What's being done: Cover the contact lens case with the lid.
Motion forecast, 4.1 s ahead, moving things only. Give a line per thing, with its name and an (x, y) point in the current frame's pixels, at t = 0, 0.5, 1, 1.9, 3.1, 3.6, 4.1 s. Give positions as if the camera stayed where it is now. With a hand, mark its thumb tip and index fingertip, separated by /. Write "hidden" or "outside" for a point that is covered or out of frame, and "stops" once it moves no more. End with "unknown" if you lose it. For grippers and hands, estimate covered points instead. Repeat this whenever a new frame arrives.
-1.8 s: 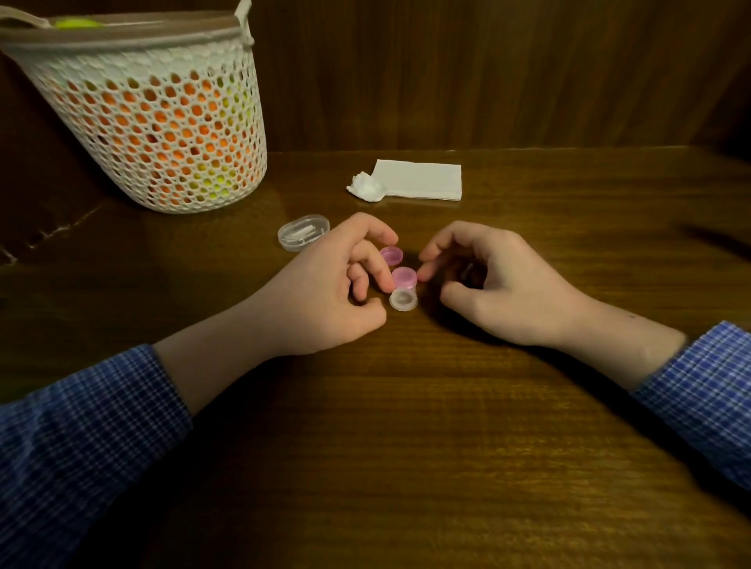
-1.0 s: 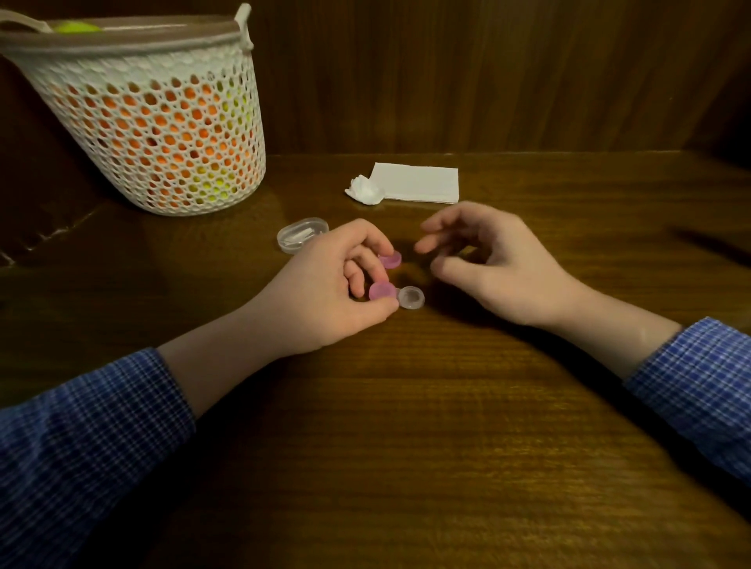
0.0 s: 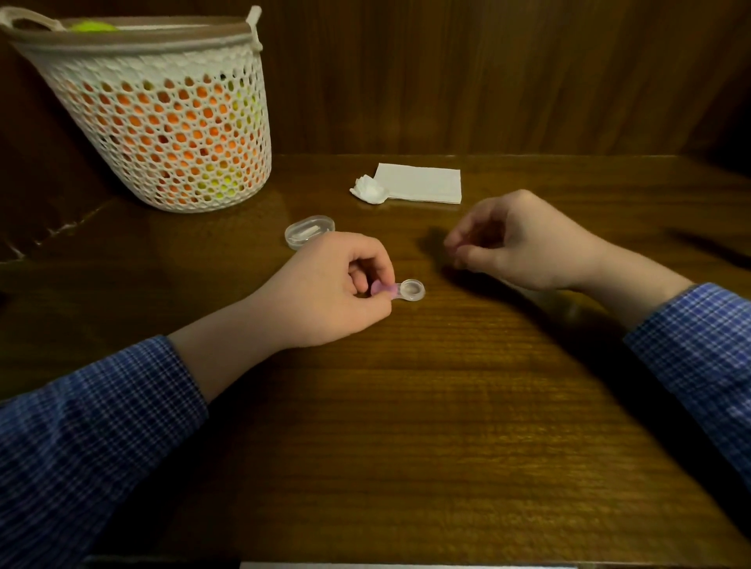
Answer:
round pink lens case lid: (453, 257) (443, 262) (415, 285) (414, 286) stops
right hand: (454, 254)/(444, 246) (445, 279)/(439, 261) (416, 300)/(397, 261) (418, 297)/(397, 262) (424, 297)/(407, 289) (423, 298)/(408, 288) (410, 300)/(411, 288)

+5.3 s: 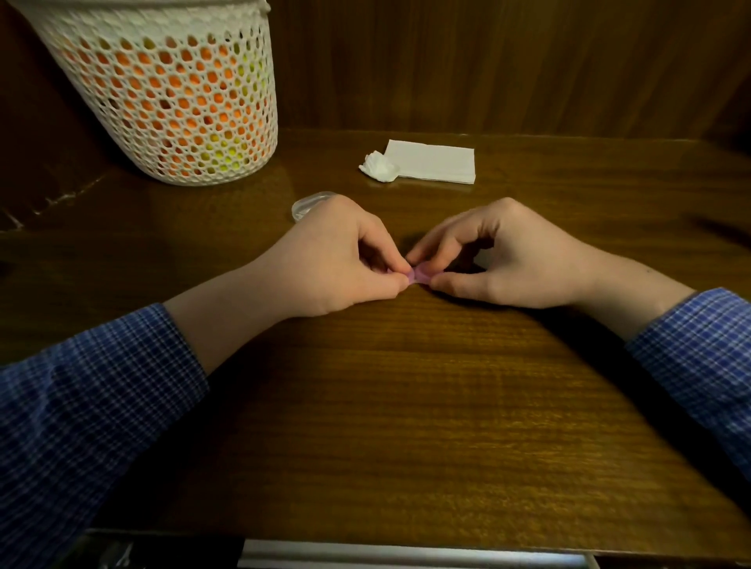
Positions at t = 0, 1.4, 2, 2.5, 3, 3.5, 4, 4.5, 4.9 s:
pink and clear contact lens case: (412, 276) (413, 276) (409, 276) (409, 276) (409, 276) (409, 276) (410, 275) (412, 235) (400, 243)
round pink lens case lid: (424, 273) (422, 274) (423, 274) (423, 274) (423, 274) (423, 274) (423, 273) (427, 236) (414, 243)
clear oval hinged plastic box: (312, 205) (312, 205) (312, 205) (394, 207) (412, 216) (418, 233) (372, 208) (394, 235) (403, 236)
left hand: (412, 281)/(421, 272) (410, 278)/(420, 269) (326, 229)/(321, 182) (395, 220)/(408, 199) (412, 240)/(411, 206) (405, 260)/(404, 189) (370, 239)/(360, 175) (386, 274)/(382, 195) (398, 271)/(392, 196)
right hand: (430, 285)/(423, 280) (422, 285)/(418, 278) (420, 281)/(414, 255) (437, 220)/(427, 199) (426, 226)/(419, 212) (445, 186)/(438, 188) (428, 277)/(429, 256) (436, 240)/(422, 227) (424, 245)/(409, 236)

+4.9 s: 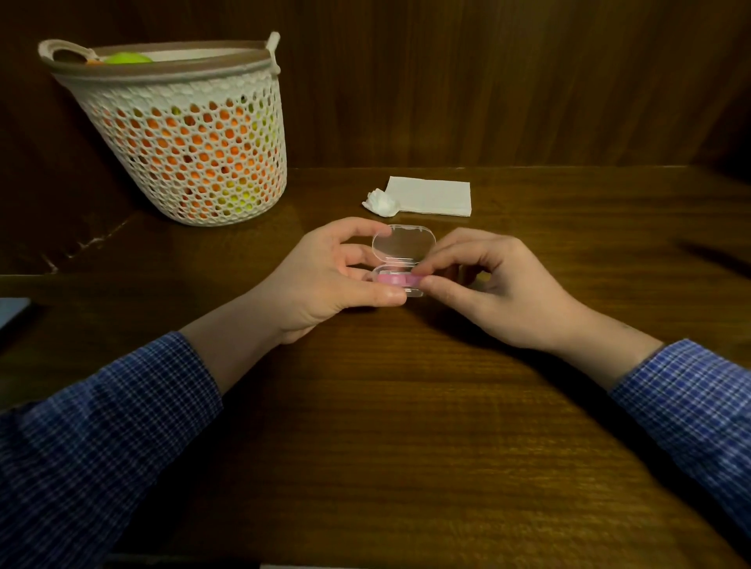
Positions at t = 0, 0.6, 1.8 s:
pink and clear contact lens case: (400, 279) (408, 277) (375, 276)
round pink lens case lid: (413, 279) (423, 277) (385, 275)
clear oval hinged plastic box: (402, 273) (407, 274) (374, 273)
left hand: (399, 306)/(393, 235) (396, 299)/(402, 255) (374, 282)/(378, 277)
right hand: (422, 281)/(409, 272) (433, 245)/(424, 255) (378, 283)/(377, 266)

